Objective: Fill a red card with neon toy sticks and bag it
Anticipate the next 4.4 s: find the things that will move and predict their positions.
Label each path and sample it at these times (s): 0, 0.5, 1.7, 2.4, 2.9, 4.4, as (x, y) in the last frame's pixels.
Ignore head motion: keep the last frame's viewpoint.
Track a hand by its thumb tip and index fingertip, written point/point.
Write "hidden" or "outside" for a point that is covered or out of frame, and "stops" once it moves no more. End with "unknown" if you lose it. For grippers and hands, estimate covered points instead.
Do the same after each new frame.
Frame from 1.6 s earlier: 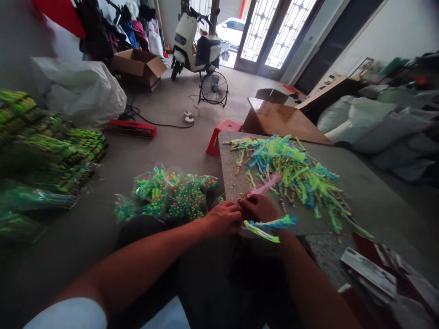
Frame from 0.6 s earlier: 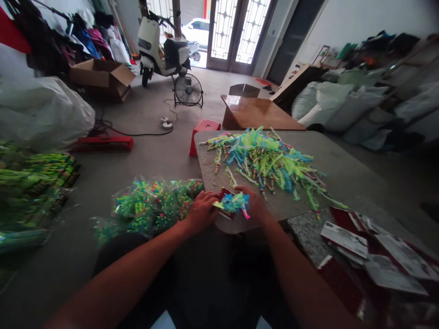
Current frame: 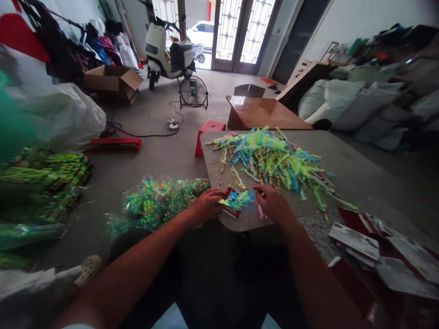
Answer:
neon yellow-green toy stick: (227, 202) (227, 200) (216, 197) (210, 194) stops
neon blue toy stick: (241, 198) (242, 197) (268, 180) stops
neon pink toy stick: (261, 207) (269, 206) stops
left hand: (224, 207)/(228, 203) (228, 212)/(230, 200) (224, 208)/(223, 197) (218, 201)/(220, 197) (218, 198)/(213, 199) (220, 209)/(220, 209)
right hand: (257, 195)/(252, 190) (229, 210)/(228, 206) (258, 192)/(260, 199) (245, 193)/(244, 189) (228, 203)/(228, 196) (246, 194)/(247, 195)

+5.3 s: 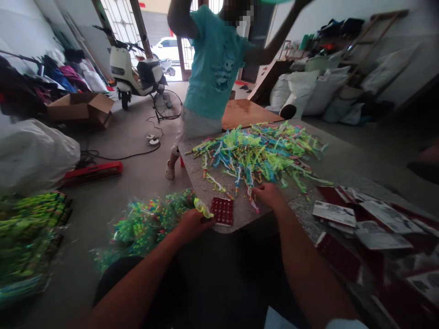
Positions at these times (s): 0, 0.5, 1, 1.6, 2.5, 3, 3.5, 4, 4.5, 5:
neon blue toy stick: (249, 178) (249, 178) (233, 179) (216, 185) (212, 184) stops
neon blue toy stick: hidden hidden hidden (235, 173) (238, 174) (231, 189) (232, 187) (230, 185) (227, 189) (222, 181)
left hand: (212, 221)/(210, 221) (213, 222)/(214, 214) (214, 225)/(216, 217) (215, 224)/(215, 218) (214, 222)/(215, 214) (215, 221)/(216, 211) (214, 221)/(215, 213) (215, 221)/(216, 213) (216, 220)/(220, 210) (217, 219)/(220, 208)
right hand: (252, 189)/(255, 194) (253, 196)/(256, 202) (221, 196)/(223, 198) (217, 199)/(218, 200) (231, 189)/(234, 196) (216, 200)/(218, 204) (218, 199)/(220, 200) (220, 199)/(217, 197) (219, 202)/(216, 201) (216, 199)/(219, 198)

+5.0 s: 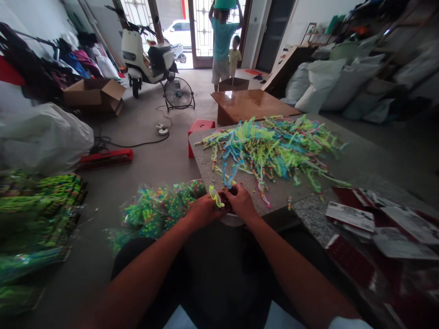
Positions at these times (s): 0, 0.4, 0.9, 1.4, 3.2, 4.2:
red perforated card: (227, 203) (225, 201) (223, 200) (220, 198) stops
neon yellow-green toy stick: (216, 196) (216, 196) (215, 197) (214, 198) (207, 194) hidden
neon blue toy stick: (224, 173) (223, 173) (217, 175) (217, 176) (213, 174) hidden
neon blue toy stick: (233, 174) (227, 174) (221, 177) (221, 179) (218, 180) hidden
left hand: (224, 211)/(228, 200) (224, 212)/(227, 200) (223, 211)/(227, 202) (220, 209)/(226, 200) (222, 192)/(224, 189) unknown

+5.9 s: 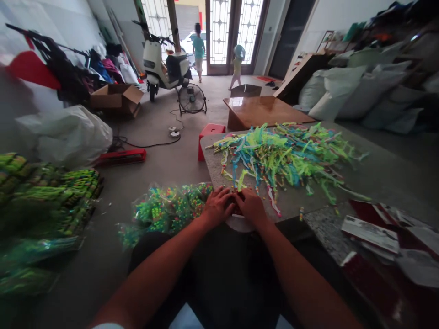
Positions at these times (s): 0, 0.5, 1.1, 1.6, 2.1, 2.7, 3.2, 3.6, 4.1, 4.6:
neon yellow-green toy stick: (241, 180) (245, 179) (233, 179) (229, 178) (229, 180) (231, 180) (231, 182) (234, 183) (231, 182) (228, 181)
neon blue toy stick: (234, 174) (237, 177) (229, 174) (226, 175) (226, 175) (228, 175) (234, 178) (232, 178) (227, 177) (225, 177)
neon yellow-green toy stick: hidden hidden hidden hidden (272, 174) (264, 173) (251, 184) (242, 186) (237, 185) (234, 185)
right hand: (235, 194)/(237, 198) (236, 194)/(238, 198) (253, 189)/(253, 190) (252, 191)/(255, 196) (273, 190)/(275, 196) (257, 189)/(258, 195) (238, 198)/(242, 202) (235, 201)/(238, 202) (234, 201)/(235, 200) (251, 191)/(256, 194)

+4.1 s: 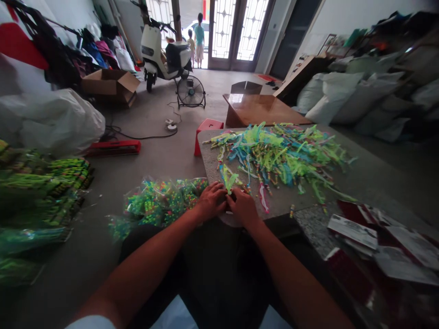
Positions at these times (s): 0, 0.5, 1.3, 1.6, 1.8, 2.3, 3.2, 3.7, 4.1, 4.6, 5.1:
red perforated card: (229, 203) (235, 201) (235, 203) (235, 202) (234, 203) (233, 203) (234, 203) (233, 202) (233, 203) (234, 201) (238, 200)
neon blue toy stick: (248, 171) (249, 172) (252, 176) (254, 179) (250, 180) (250, 183) (246, 184) (247, 185) (242, 185) (235, 186) (233, 184)
right hand: (228, 196)/(229, 196) (245, 188)/(250, 191) (238, 196)/(233, 195) (237, 196)/(233, 194) (235, 198)/(233, 196) (235, 199)/(235, 200) (234, 200)/(235, 201) (234, 201)/(235, 202) (233, 201)/(234, 201) (238, 198)/(236, 197) (245, 186)/(246, 188)

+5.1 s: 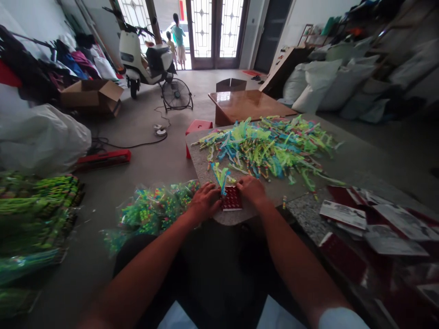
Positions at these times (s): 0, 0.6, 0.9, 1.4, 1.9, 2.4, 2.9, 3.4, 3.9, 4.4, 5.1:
red perforated card: (231, 198) (232, 197) (231, 198) (227, 200) (224, 203) (222, 204) (221, 205) (223, 204) (226, 199) stops
neon pink toy stick: (250, 191) (250, 191) (250, 191) (250, 191) (250, 191) (250, 191) (250, 191) (250, 191) (254, 193) (242, 193) (232, 195)
neon yellow-green toy stick: (248, 164) (242, 169) (240, 171) (238, 178) (235, 182) (231, 184) (232, 185) (230, 189) (221, 185) stops
left hand: (221, 201)/(221, 192) (221, 201)/(220, 192) (224, 200)/(219, 179) (224, 194)/(216, 173) (224, 196)/(216, 174) (223, 199)/(217, 176) (221, 195)/(217, 178) (221, 195)/(217, 178) (219, 193)/(215, 182) stops
right hand: (238, 183)/(239, 185) (237, 190)/(237, 194) (234, 192)/(235, 196) (227, 198)/(226, 197) (224, 200)/(227, 202) (222, 201)/(227, 205) (223, 202)/(226, 204) (222, 203)/(225, 205) (253, 177)/(248, 174) (250, 180)/(246, 177) (244, 189)/(239, 181)

